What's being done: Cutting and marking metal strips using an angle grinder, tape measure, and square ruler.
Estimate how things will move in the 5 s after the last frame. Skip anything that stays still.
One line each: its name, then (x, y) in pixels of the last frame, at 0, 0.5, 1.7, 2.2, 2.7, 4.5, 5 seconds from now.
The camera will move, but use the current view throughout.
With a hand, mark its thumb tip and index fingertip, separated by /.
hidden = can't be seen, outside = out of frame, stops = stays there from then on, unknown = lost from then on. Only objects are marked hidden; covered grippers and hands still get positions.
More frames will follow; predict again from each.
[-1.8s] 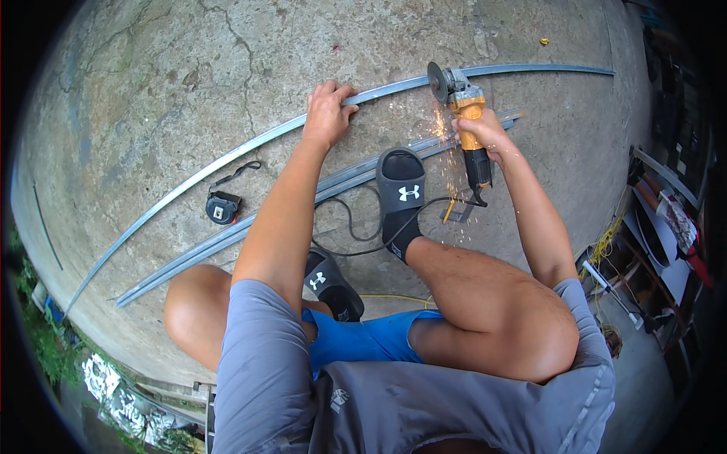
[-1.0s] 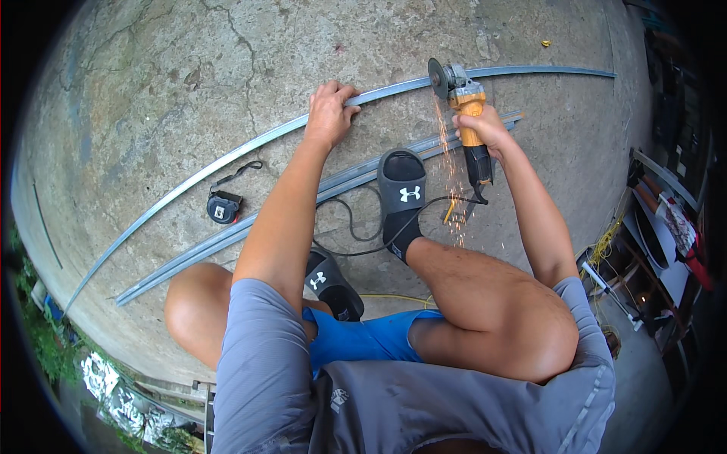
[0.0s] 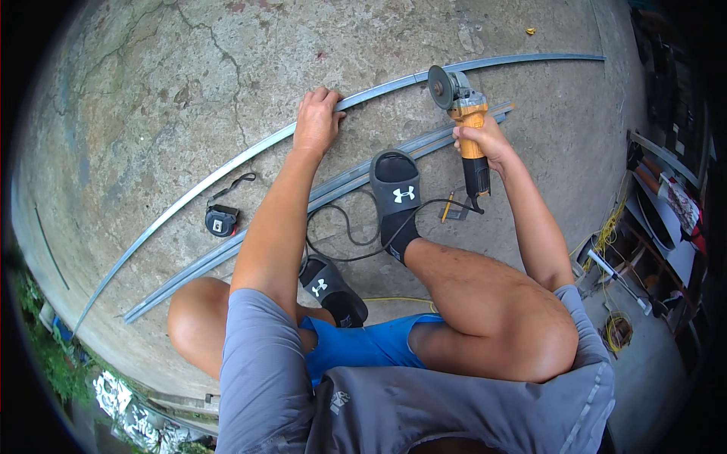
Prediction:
orange and black angle grinder: (468, 124) (470, 127) (458, 123) hidden hidden (457, 112) (457, 109)

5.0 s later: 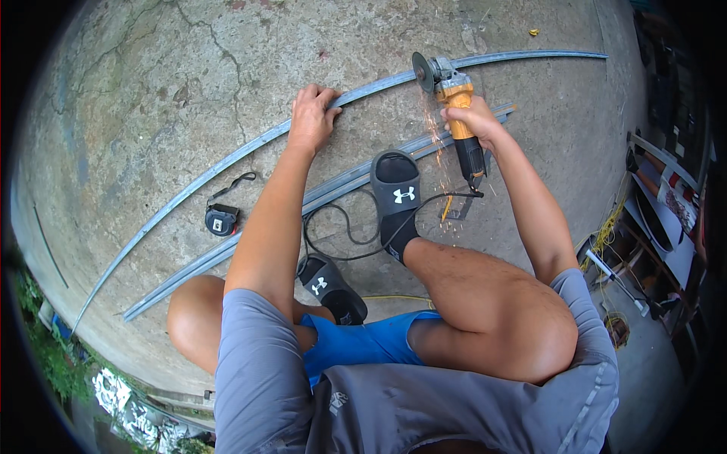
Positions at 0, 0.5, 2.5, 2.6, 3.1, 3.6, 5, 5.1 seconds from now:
orange and black angle grinder: (458, 109) (458, 106) (458, 104) (457, 104) (458, 105) (458, 106) (467, 115) (473, 115)
right hand: (443, 113)/(445, 111) (441, 110)/(444, 109) (443, 110)/(444, 107) (442, 110)/(443, 107) (443, 109)/(443, 106) (444, 111)/(444, 108) (453, 121)/(453, 116) (461, 121)/(460, 115)

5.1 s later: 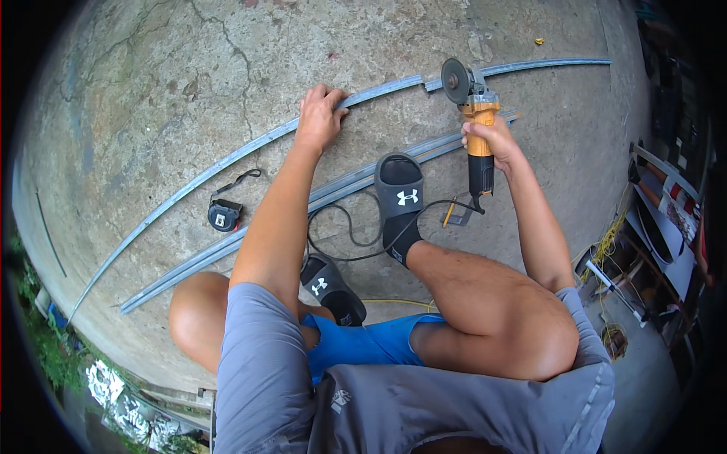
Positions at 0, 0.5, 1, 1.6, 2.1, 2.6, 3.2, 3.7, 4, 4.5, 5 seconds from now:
orange and black angle grinder: (477, 120) (497, 148) (470, 130) (469, 128) (498, 144) (503, 156) (504, 174) (507, 188) (507, 202) (497, 208) (493, 211)
long galvanized metal strip: (245, 150) (247, 146) (246, 144) (246, 145) (253, 131) stops
left hand: (344, 111)/(345, 96) (337, 108)/(340, 94) (331, 107)/(332, 96) (333, 105)/(335, 94) (390, 120)/(386, 109) (472, 195)/(458, 186) (472, 220)/(458, 201) (470, 235)/(467, 201) (417, 190)/(415, 172) (356, 148)/(352, 131) (272, 111)/(267, 93)
right hand: (465, 126)/(464, 121) (486, 146)/(483, 141) (454, 134)/(455, 129) (454, 134)/(456, 128) (490, 137)/(484, 130) (497, 148)/(491, 142) (507, 168)/(497, 160) (496, 186)/(489, 182) (502, 200)/(494, 193) (481, 210)/(479, 213) (488, 215)/(496, 223)

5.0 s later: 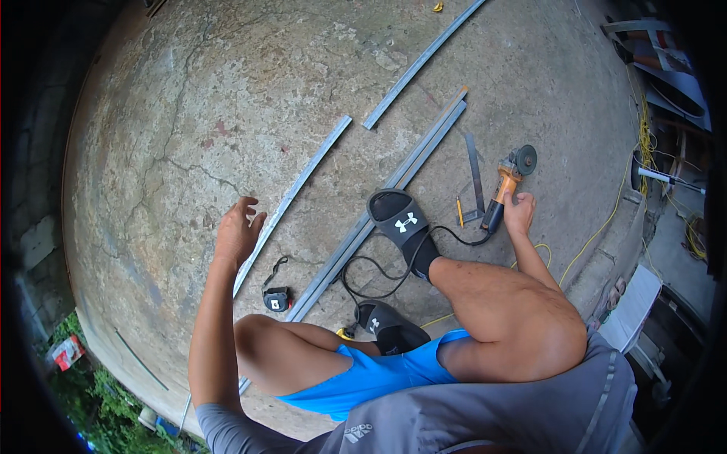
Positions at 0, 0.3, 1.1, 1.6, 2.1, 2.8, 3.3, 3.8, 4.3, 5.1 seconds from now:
long galvanized metal strip: (262, 238) (267, 233) (285, 239) (303, 232) (301, 230) (300, 235) (300, 222) (310, 206) stops
short galvanized metal strip piece: (424, 57) (424, 57) (428, 45) (413, 31) (420, 29) stops
left hand: (264, 216)/(255, 204) (273, 229)/(256, 212) (285, 237)/(282, 234) (323, 199)/(321, 197) (335, 197)/(320, 182) (312, 211)/(311, 208) (360, 168)/(359, 157) (290, 309)/(279, 278) (291, 312)/(277, 287) (302, 246)/(307, 210)
right hand: (505, 191)/(518, 194) (489, 174)/(498, 169) (380, 96)/(396, 105) (380, 18)/(381, 34) (427, 87)/(424, 99) (417, 147)/(418, 154) (415, 137)/(416, 144) (420, 149)/(422, 153) (405, 167)/(410, 167) (408, 173)/(412, 170)

